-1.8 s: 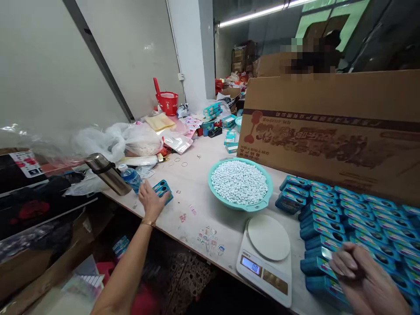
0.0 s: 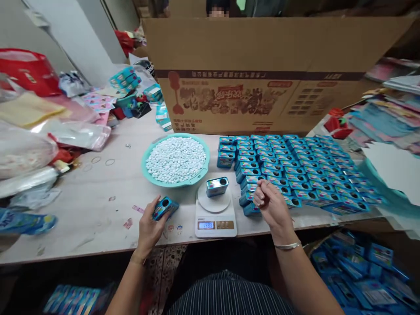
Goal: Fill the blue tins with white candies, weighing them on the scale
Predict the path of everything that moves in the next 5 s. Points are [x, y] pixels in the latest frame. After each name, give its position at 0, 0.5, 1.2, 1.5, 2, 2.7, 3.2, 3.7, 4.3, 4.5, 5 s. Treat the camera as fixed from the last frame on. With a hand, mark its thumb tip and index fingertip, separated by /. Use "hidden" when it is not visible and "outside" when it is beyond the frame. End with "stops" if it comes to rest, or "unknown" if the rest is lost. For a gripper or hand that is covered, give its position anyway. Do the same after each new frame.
blue tin: [217, 186] [217, 186] [217, 186] [220, 185] [220, 182] [221, 181] [208, 188] stops
left hand: [168, 210]/[161, 197] [166, 213]/[145, 202] [192, 214]/[185, 201] [223, 188]/[219, 173] [224, 185]/[226, 177] [225, 186]/[226, 176] [210, 189]/[205, 176] [147, 226]/[141, 220] [159, 229]/[153, 221] [168, 227]/[165, 218] [181, 224]/[178, 216]
right hand: [260, 184]/[258, 185] [176, 158]/[173, 149] [184, 131]/[191, 137] [227, 139]/[230, 145] [231, 158]/[232, 163] [230, 163]/[229, 165] [239, 158]/[241, 162] [174, 166]/[175, 159] [183, 160]/[187, 162] [206, 187]/[209, 181] [206, 189]/[213, 189]

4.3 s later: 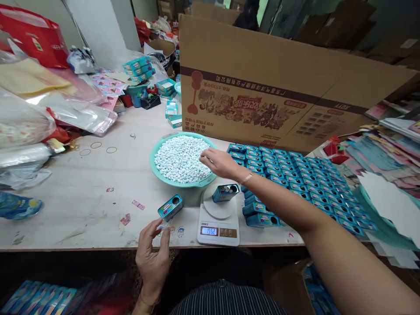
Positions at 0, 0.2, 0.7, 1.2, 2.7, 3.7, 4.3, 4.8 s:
blue tin: [225, 192] [225, 192] [225, 192] [225, 192] [225, 192] [244, 169] [238, 170] [238, 170]
blue tin: [171, 208] [171, 208] [171, 208] [171, 208] [171, 208] [171, 208] [171, 205] [221, 196]
left hand: [167, 229]/[161, 219] [177, 228]/[174, 218] [190, 227]/[187, 217] [189, 227]/[185, 219] [211, 209]/[206, 195] [236, 176]/[240, 163] [178, 206]/[170, 199] [223, 200]/[224, 191]
right hand: [200, 161]/[201, 163] [220, 191]/[221, 186] [218, 194]/[223, 194] [215, 192]/[223, 193] [269, 182]/[263, 188] [295, 199]/[286, 202] [185, 172]/[189, 156] [191, 145]/[191, 147]

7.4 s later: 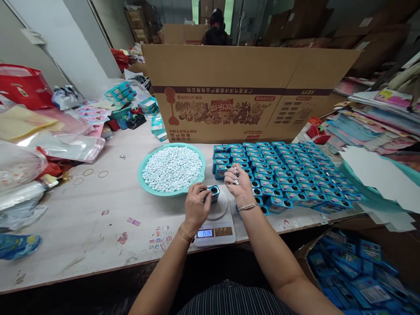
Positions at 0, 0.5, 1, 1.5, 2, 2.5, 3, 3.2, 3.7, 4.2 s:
blue tin: [211, 193] [213, 193] [209, 195] [208, 196] [208, 196] [208, 196] [208, 196] [208, 196] [209, 195] [227, 173]
left hand: [210, 192]/[213, 192] [211, 195]/[216, 190] [204, 195]/[202, 184] [195, 198]/[194, 190] [178, 209]/[178, 203] [188, 211]/[189, 205] [186, 212]/[186, 207] [184, 210]/[184, 204] [204, 200]/[199, 186] [221, 180]/[227, 173]
right hand: [233, 163]/[236, 167] [229, 162]/[231, 167] [222, 161]/[222, 169] [226, 160]/[226, 168] [236, 160]/[237, 166] [221, 162]/[220, 171] [238, 160]/[239, 167] [246, 162]/[248, 167] [245, 164]/[248, 169] [269, 163]/[272, 168]

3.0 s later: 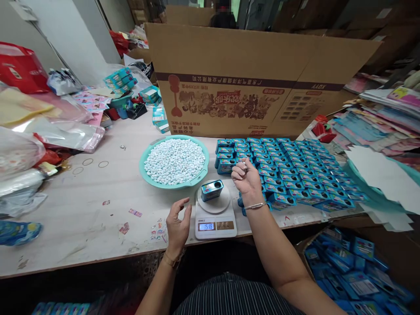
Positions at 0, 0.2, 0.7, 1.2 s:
blue tin: [212, 190] [212, 190] [212, 189] [231, 168]
left hand: [189, 206]/[189, 200] [187, 204]/[186, 198] [207, 194]/[203, 180] [225, 174]/[231, 167]
right hand: [244, 155]/[245, 162] [252, 157]/[254, 162] [251, 159]/[254, 164] [276, 159]/[279, 164]

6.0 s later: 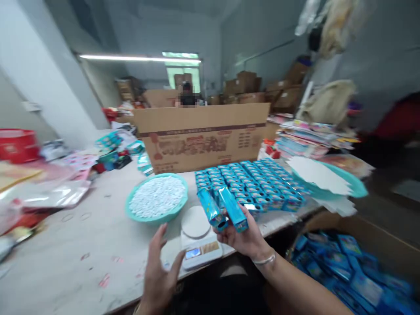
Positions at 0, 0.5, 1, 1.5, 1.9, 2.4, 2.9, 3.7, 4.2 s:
blue tin: [212, 209] [164, 260] [158, 233] [138, 236] [130, 200] [148, 192] [147, 188] [146, 185] [137, 196]
blue tin: [232, 208] [184, 216] [155, 218] [136, 224] [133, 194] [151, 186] [150, 183] [148, 180] [141, 192]
left hand: [177, 250]/[164, 228] [149, 265]/[163, 249] [155, 239]/[155, 222] unknown
right hand: [233, 205]/[224, 217] [181, 221]/[180, 217] [152, 206]/[155, 212] [131, 218]/[128, 221] [152, 177]/[151, 174] [150, 176]/[152, 182] [148, 170]/[148, 173] [146, 163]/[143, 169] [159, 175]/[161, 178]

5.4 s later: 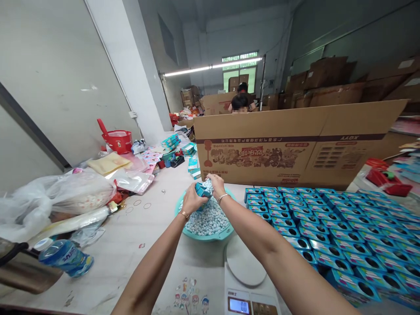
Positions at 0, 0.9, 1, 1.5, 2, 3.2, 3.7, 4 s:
blue tin: [202, 192] [201, 193] [202, 194] [202, 194] [201, 195] [206, 202] [243, 263] [250, 270]
blue tin: [205, 187] [203, 188] [204, 189] [204, 189] [203, 190] [202, 191] [240, 244] [250, 251]
left hand: [206, 199]/[201, 188] [207, 200]/[200, 188] [206, 200]/[200, 188] [205, 200]/[199, 187] [204, 201]/[199, 188] [213, 202]/[202, 189] [252, 273]/[236, 238] [257, 279]/[245, 243]
right hand: [207, 175]/[208, 178] [203, 173]/[205, 177] [202, 172]/[204, 177] [205, 172]/[203, 178] [209, 175]/[206, 180] [204, 184]/[204, 180] [267, 206]/[257, 212] [304, 229]/[293, 234]

